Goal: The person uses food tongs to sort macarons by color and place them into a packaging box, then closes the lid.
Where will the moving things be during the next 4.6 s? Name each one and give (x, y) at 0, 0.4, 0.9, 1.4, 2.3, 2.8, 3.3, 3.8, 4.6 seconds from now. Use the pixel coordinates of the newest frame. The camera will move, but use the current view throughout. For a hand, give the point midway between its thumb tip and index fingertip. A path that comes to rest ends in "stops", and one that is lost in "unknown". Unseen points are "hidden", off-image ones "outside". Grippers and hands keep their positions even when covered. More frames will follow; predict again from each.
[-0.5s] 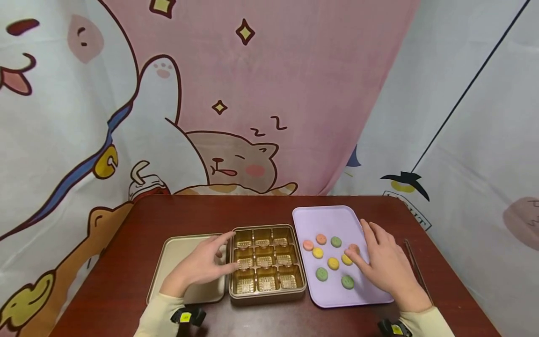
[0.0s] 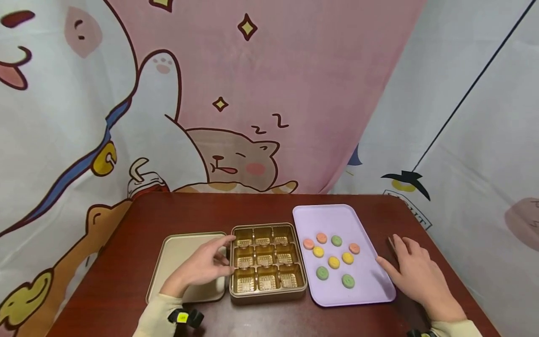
metal food tongs: (419, 280) (419, 280) (415, 280) (412, 275) (398, 268) (395, 274) (388, 271) (387, 271) (372, 263)
pink macaron: (355, 248) (355, 248) (355, 248) (355, 248) (355, 248) (355, 248) (354, 247) (353, 245) (335, 238)
right hand: (393, 249) (419, 276) (425, 293) (431, 289) (414, 281) (408, 287) (402, 283) (400, 284) (382, 272)

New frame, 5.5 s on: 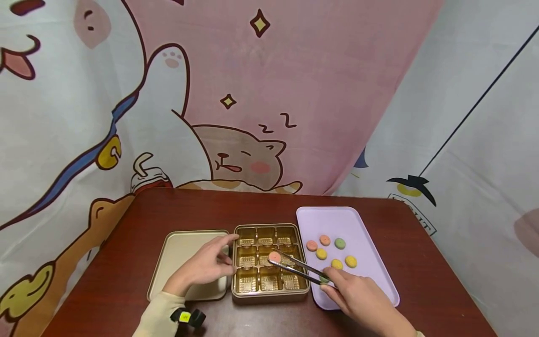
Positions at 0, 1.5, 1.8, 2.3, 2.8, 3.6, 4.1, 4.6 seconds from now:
metal food tongs: (318, 276) (315, 278) (330, 271) (354, 262) (361, 263) stops
pink macaron: (275, 257) (249, 286) stops
right hand: (328, 284) (326, 283) (340, 276) (362, 266) (369, 269) stops

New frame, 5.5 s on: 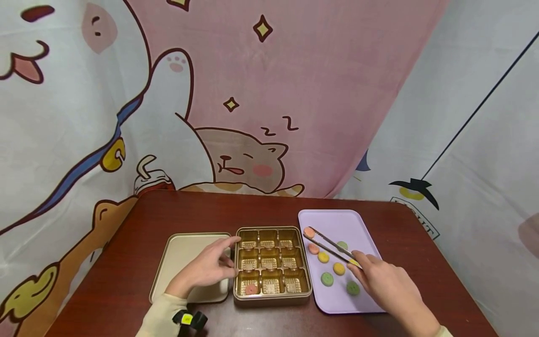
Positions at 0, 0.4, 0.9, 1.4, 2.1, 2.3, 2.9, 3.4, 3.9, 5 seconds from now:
metal food tongs: (350, 259) (334, 259) (302, 268) (294, 272) (295, 269) (297, 268) (313, 264) (339, 260) (349, 264) (351, 271)
pink macaron: (309, 232) (291, 234) (259, 250) (250, 258) (247, 265) stops
right hand: (357, 265) (340, 262) (312, 271) (303, 276) (305, 273) (307, 273) (322, 266) (346, 265) (357, 271) (357, 277)

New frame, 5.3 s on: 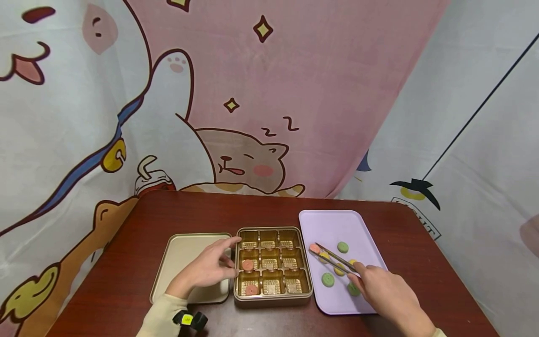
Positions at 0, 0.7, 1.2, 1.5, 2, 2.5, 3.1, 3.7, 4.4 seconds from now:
metal food tongs: (352, 271) (352, 270) (353, 266) (352, 262) (341, 260) (320, 256) (300, 255) (294, 254) (304, 254)
pink macaron: (314, 248) (314, 247) (314, 240) (312, 236) (300, 234) (279, 232) (259, 235) (244, 243) (248, 246)
right hand: (359, 278) (358, 278) (359, 272) (358, 269) (346, 263) (327, 262) (307, 259) (301, 258) (312, 257)

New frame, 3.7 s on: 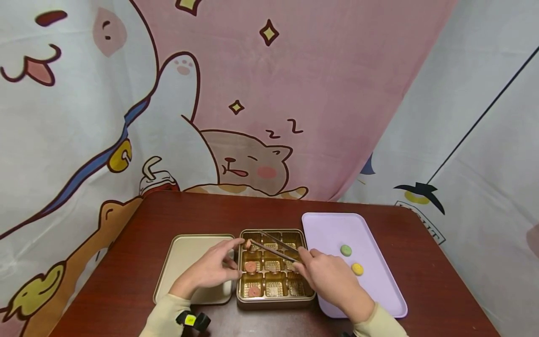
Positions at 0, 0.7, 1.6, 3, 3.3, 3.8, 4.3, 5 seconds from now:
metal food tongs: (297, 256) (307, 257) (352, 267) (370, 284) (370, 284) (369, 283) (367, 279) (357, 274)
yellow macaron: (327, 260) (327, 260) (327, 260) (328, 259) (328, 260) (327, 259) (324, 252) (315, 246)
right hand: (304, 260) (315, 260) (359, 272) (375, 294) (375, 295) (375, 295) (372, 288) (364, 279)

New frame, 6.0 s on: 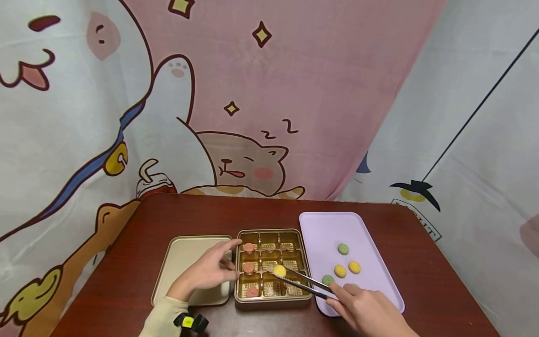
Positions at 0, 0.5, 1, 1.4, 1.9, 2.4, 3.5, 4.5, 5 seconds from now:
metal food tongs: (325, 291) (318, 297) (320, 295) (330, 290) (353, 284) (372, 282) (391, 290) (394, 292) (392, 287)
yellow macaron: (280, 271) (271, 284) (272, 290) stops
right hand: (334, 299) (329, 303) (332, 300) (340, 295) (360, 290) (382, 290) (405, 303) (404, 303) (403, 295)

